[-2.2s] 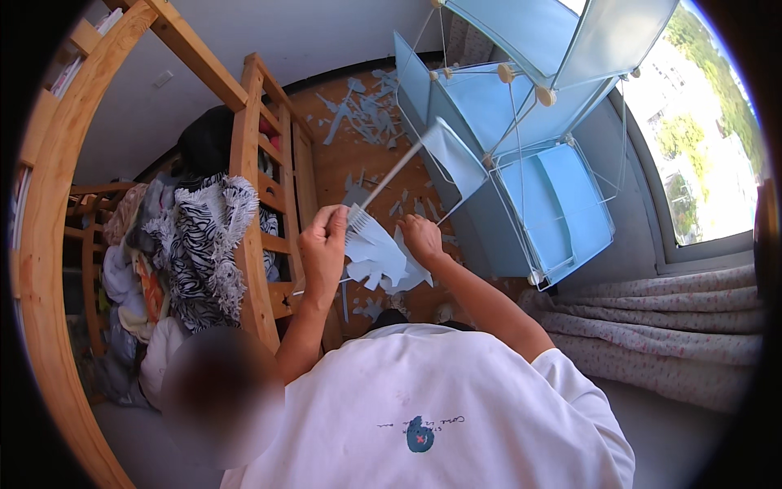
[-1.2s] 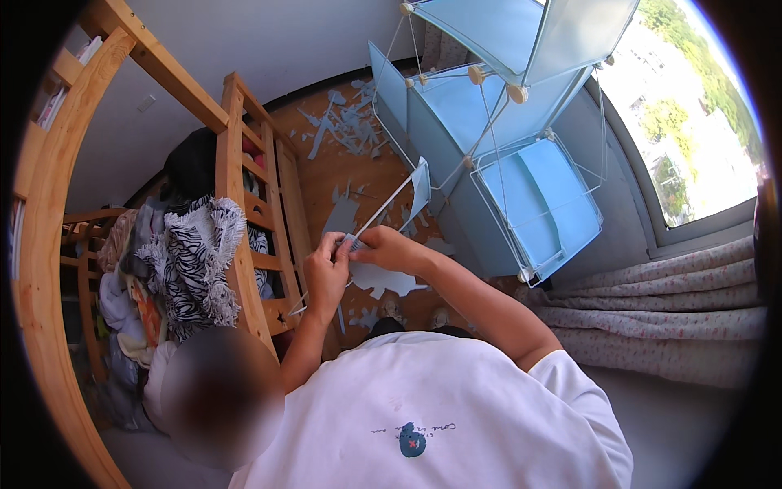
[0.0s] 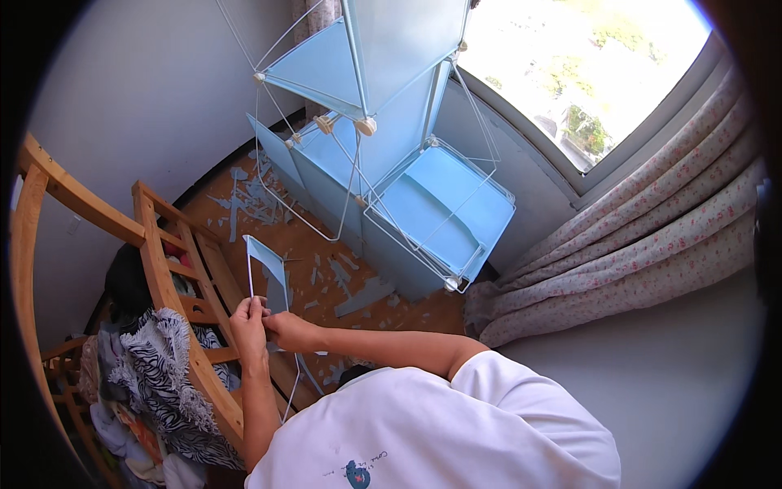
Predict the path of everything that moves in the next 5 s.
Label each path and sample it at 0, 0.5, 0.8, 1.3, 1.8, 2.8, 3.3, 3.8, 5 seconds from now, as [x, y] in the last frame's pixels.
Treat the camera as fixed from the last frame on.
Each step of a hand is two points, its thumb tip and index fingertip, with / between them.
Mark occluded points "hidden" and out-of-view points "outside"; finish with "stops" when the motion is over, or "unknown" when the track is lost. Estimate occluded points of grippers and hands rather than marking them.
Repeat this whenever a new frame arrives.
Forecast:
wire-framed light blue plastic panel: [274, 312] [267, 262] [272, 293] [227, 300] [241, 305] [274, 328] [295, 340] [276, 326] [262, 311]
left hand: [254, 297]/[264, 301] [235, 277]/[248, 270] [246, 294]/[253, 284] [205, 287]/[211, 281] [216, 312]/[223, 304] [251, 306]/[251, 318] [241, 308]/[243, 323] [206, 317]/[216, 319] [240, 312]/[216, 288]
right hand: [272, 339]/[265, 334] [302, 346]/[302, 345] [275, 336]/[276, 333] [295, 345]/[299, 340] [290, 297]/[287, 263] [264, 306]/[267, 290] [252, 302]/[266, 289] [311, 259]/[308, 242] [282, 265]/[284, 273]

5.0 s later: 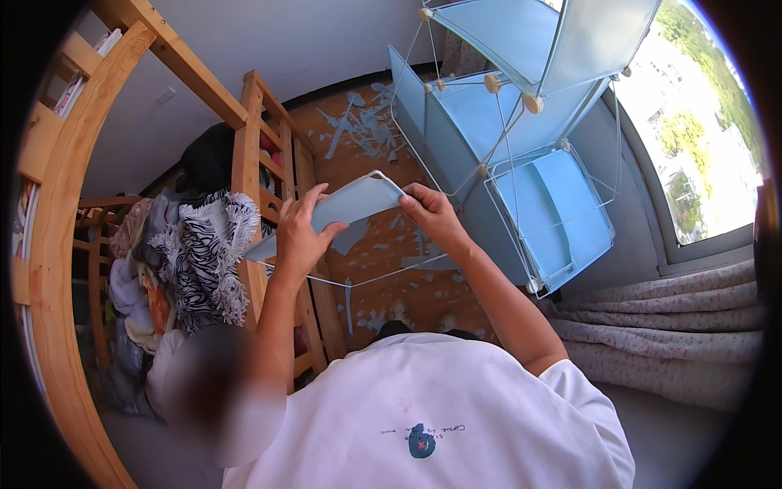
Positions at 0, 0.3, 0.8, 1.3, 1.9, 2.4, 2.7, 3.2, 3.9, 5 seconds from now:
wire-framed light blue plastic panel: [360, 232] [363, 240] [358, 245] [378, 246] [381, 235] [375, 243] [380, 242] [382, 241] [368, 219] [378, 223]
left hand: [336, 224]/[320, 191] [361, 216]/[347, 194] [353, 208]/[333, 207] [358, 212]/[340, 201] [368, 199]/[355, 196] [366, 207]/[356, 202] [366, 213]/[353, 208] [358, 200]/[339, 191] [354, 202]/[354, 210] [344, 213]/[347, 217]
right hand: [402, 196]/[399, 204] [397, 205]/[395, 209] [387, 217]/[393, 236] [389, 213]/[401, 201] [396, 198]/[397, 207] [384, 212]/[380, 227] [388, 216]/[381, 225] [397, 214]/[390, 217] [368, 235]/[380, 225] [419, 186]/[410, 196]

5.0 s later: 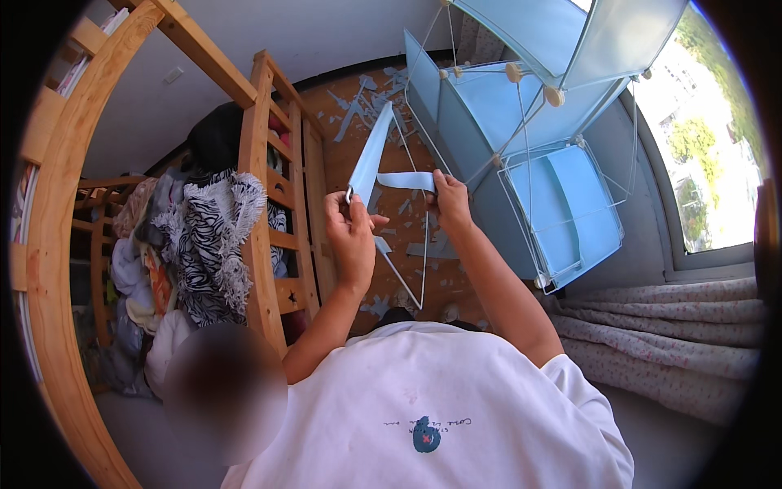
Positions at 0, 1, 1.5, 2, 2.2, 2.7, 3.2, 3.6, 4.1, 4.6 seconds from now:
wire-framed light blue plastic panel: [391, 208] [392, 226] [401, 230] [376, 228] [358, 230] [396, 212] [362, 226] [370, 234] [386, 237] [363, 241]
left hand: [357, 196]/[360, 200] [338, 175]/[343, 180] [347, 164]/[351, 174] [365, 188]/[370, 195] [352, 189]/[361, 194] [345, 189]/[354, 192] [345, 190]/[356, 193] [356, 202]/[366, 200] [373, 249]/[368, 256] [356, 211]/[356, 214]
right hand: [433, 172]/[424, 182] [371, 235]/[374, 223] [382, 257]/[386, 253] [383, 243]/[389, 241] [379, 242]/[371, 244] [372, 234]/[366, 238] [364, 244]/[365, 235] [371, 252]/[369, 234] [378, 252]/[374, 235] [367, 267]/[362, 247]

